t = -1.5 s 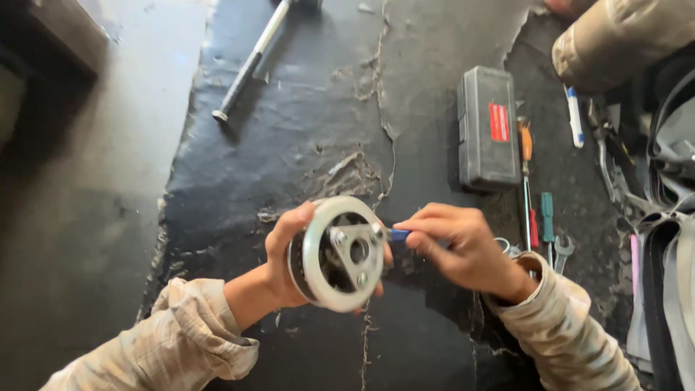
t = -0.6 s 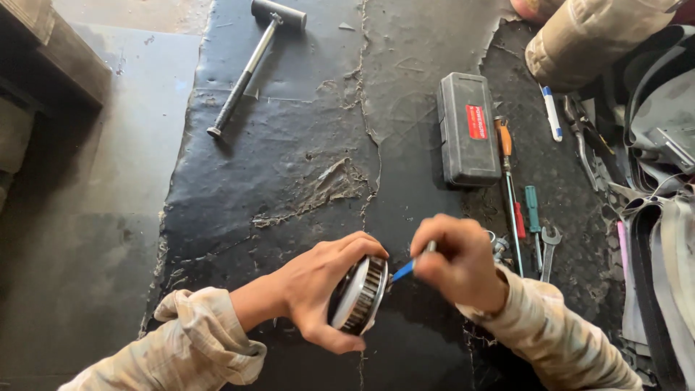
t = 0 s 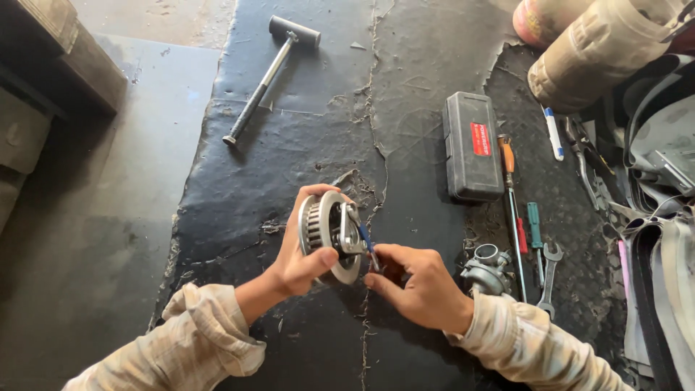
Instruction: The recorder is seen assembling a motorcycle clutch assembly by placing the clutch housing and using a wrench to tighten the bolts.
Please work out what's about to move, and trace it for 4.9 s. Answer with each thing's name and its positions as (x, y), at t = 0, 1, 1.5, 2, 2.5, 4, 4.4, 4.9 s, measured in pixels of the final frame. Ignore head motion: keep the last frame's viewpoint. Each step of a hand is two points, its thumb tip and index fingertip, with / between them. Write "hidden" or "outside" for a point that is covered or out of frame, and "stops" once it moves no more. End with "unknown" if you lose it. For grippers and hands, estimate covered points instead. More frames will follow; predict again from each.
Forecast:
round silver clutch hub assembly: (330, 237) (329, 238) (334, 242) (350, 241) (325, 229) (326, 226) (325, 229) (345, 273)
blue-handled open-end wrench: (367, 241) (397, 238) (383, 255) (384, 270) (376, 246) (366, 265) (385, 234) (388, 243)
left hand: (330, 256)/(337, 193) (300, 207)/(358, 209) (311, 201)/(367, 221) (367, 252)/(353, 210) (300, 205)/(348, 200) (350, 255)/(325, 181) (318, 219)/(338, 191) (345, 238)/(379, 260)
right hand: (367, 279)/(366, 254) (404, 245)/(397, 220) (385, 267)/(373, 240) (388, 310)/(391, 278) (383, 233)/(376, 247) (367, 284)/(371, 300) (384, 242)/(382, 222) (410, 238)/(392, 215)

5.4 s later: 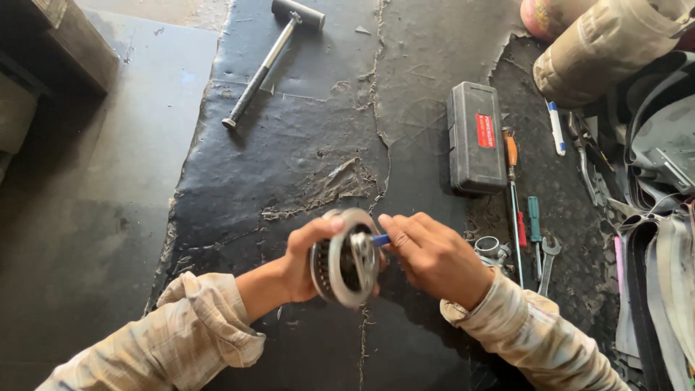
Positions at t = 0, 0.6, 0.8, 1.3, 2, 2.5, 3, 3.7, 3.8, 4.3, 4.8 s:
round silver clutch hub assembly: (346, 257) (365, 249) (364, 261) (328, 195) (344, 230) (331, 213) (343, 261) (352, 237) (354, 240) (363, 291) (344, 250)
blue-handled open-end wrench: (382, 239) (404, 264) (398, 258) (374, 244) (377, 252) (393, 237) (400, 239) (382, 269) (382, 270) (411, 246) (376, 255)
left hand: (340, 221)/(381, 246) (376, 284)/(365, 201) (368, 305)/(383, 227) (360, 231)/(318, 155) (354, 284)/(358, 191) (354, 260)/(337, 165) (334, 264)/(382, 214) (370, 275)/(346, 191) (370, 274)/(351, 192) (356, 333)/(387, 248) (359, 289)/(350, 197)
right hand: (400, 247)/(384, 213) (417, 265)/(414, 257) (408, 208)/(405, 234) (375, 268)/(372, 245) (379, 225)/(377, 257) (400, 228)/(383, 234) (401, 244)/(397, 236) (375, 285)/(379, 233) (378, 292)/(375, 250) (432, 187)/(427, 210) (380, 272)/(386, 292)

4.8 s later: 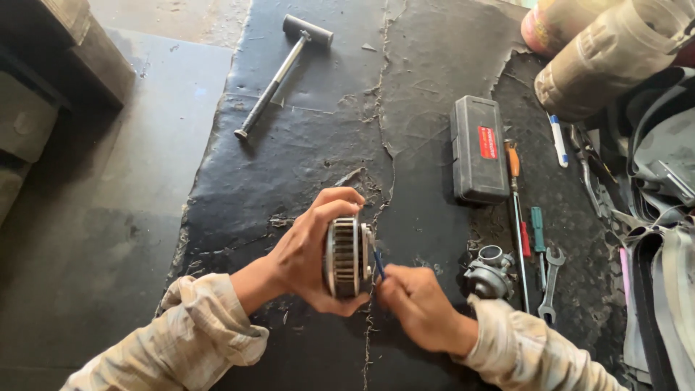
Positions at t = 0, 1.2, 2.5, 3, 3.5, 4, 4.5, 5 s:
round silver clutch hub assembly: (347, 257) (352, 259) (353, 234) (348, 243) (340, 223) (353, 232) (334, 224) (348, 230)
blue-handled open-end wrench: (379, 263) (399, 270) (384, 273) (390, 249) (381, 266) (387, 280) (484, 198) (436, 220)
left hand: (362, 296)/(353, 205) (340, 215)/(391, 247) (370, 240)/(349, 199) (339, 226)/(375, 219) (359, 231)/(344, 195) (378, 254)/(360, 202) (324, 208)/(349, 194) (324, 195)/(364, 201)
right hand: (383, 280)/(388, 300) (407, 269)/(400, 273) (384, 316)/(384, 286) (396, 226)/(393, 233) (386, 290)/(391, 271) (379, 316)/(389, 307) (485, 218)/(504, 201) (422, 231)/(410, 211)

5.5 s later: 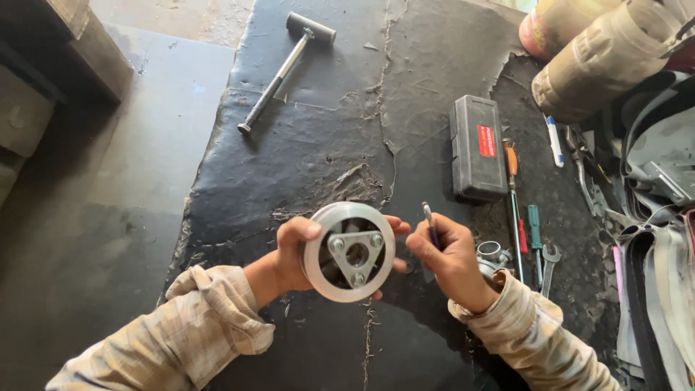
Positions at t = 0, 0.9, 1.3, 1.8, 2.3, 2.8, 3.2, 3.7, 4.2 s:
round silver clutch hub assembly: (349, 252) (384, 251) (384, 260) (383, 262) (381, 248) (382, 238) (379, 238) (364, 226) (361, 221)
blue-handled open-end wrench: (433, 232) (428, 245) (418, 247) (419, 250) (417, 240) (421, 241) (424, 266) (417, 242) (424, 223)
left hand: (313, 227)/(395, 224) (382, 272)/(384, 233) (384, 273)/(383, 235) (381, 273)/(380, 234) (382, 264)/(378, 227) (369, 237)/(379, 227) (379, 290)/(374, 194) (371, 274)/(379, 204) (370, 267)/(365, 188)
right hand: (414, 240)/(424, 249) (395, 273)/(400, 235) (392, 286)/(383, 247) (390, 286)/(386, 248) (391, 284)/(388, 246) (411, 235)/(391, 228) (413, 236)/(391, 248) (412, 241)/(404, 234) (424, 226)/(420, 209)

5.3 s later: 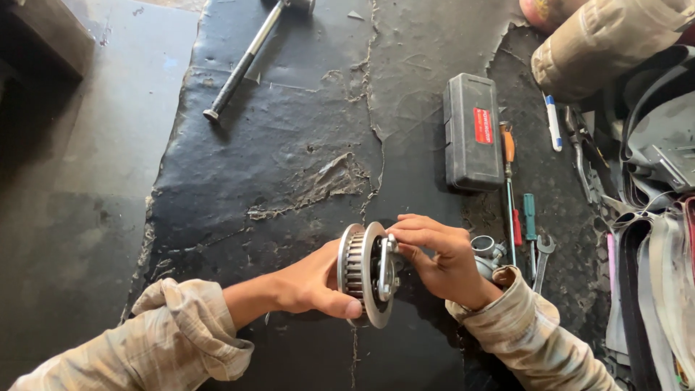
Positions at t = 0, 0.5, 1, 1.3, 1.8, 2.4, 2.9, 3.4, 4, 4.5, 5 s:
round silver clutch hub assembly: (366, 274) (370, 278) (376, 281) (379, 287) (376, 287) (362, 252) (360, 253) (373, 285) (355, 242) (346, 223) (336, 218)
blue-handled open-end wrench: (404, 243) (400, 241) (396, 239) (393, 238) (395, 235) (391, 250) (394, 255) (389, 245) (377, 260) (379, 237) (414, 218)
left hand: (357, 310)/(390, 260) (360, 311)/(394, 253) (369, 324)/(381, 251) (379, 338)/(376, 253) (372, 328)/(379, 261) (366, 304)/(358, 217) (364, 296)/(354, 215) (359, 333)/(379, 245) (352, 291)/(353, 197) (351, 274)/(340, 181) (315, 218)/(356, 218)
right hand: (395, 247)/(391, 234) (396, 248)/(395, 234) (395, 240)/(396, 230) (390, 246)/(395, 235) (392, 243)/(399, 238) (391, 259)/(382, 226) (402, 300)/(408, 264) (392, 219)/(382, 227) (381, 256)/(373, 285) (381, 271)/(378, 288) (391, 236)/(379, 230)

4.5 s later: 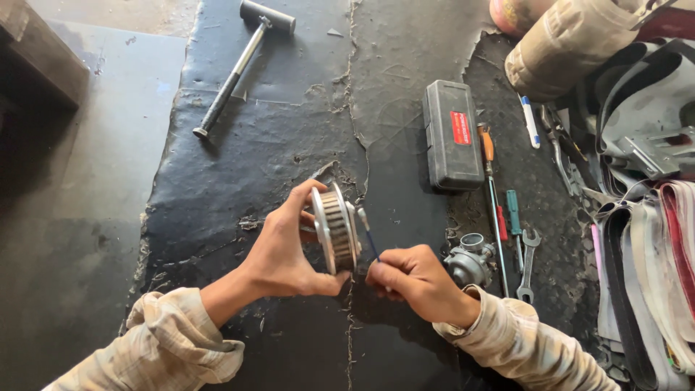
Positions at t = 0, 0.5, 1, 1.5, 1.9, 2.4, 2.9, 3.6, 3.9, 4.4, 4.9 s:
round silver clutch hub assembly: (335, 228) (325, 224) (330, 228) (329, 234) (329, 236) (328, 237) (314, 213) (346, 233) (351, 239) (360, 257) (359, 258)
blue-handled open-end wrench: (371, 242) (405, 222) (383, 231) (380, 244) (375, 250) (370, 257) (384, 247) (369, 304) stops
left hand: (342, 276)/(328, 189) (304, 224)/(346, 223) (290, 195)/(358, 242) (290, 193)/(359, 244) (290, 194)/(360, 248) (292, 194)/(359, 246) (269, 182)/(343, 217) (329, 221)/(359, 251) (324, 217)/(374, 256) (320, 233)/(393, 271) (330, 246)/(382, 264)
right hand: (373, 273)/(372, 290) (382, 240)/(370, 235) (391, 236)/(371, 231) (379, 250)/(370, 232) (374, 259)/(365, 239) (370, 267)/(365, 243) (387, 249)/(383, 235) (388, 270)/(375, 245) (388, 264)/(383, 250) (398, 268)/(398, 259) (399, 279)/(397, 259)

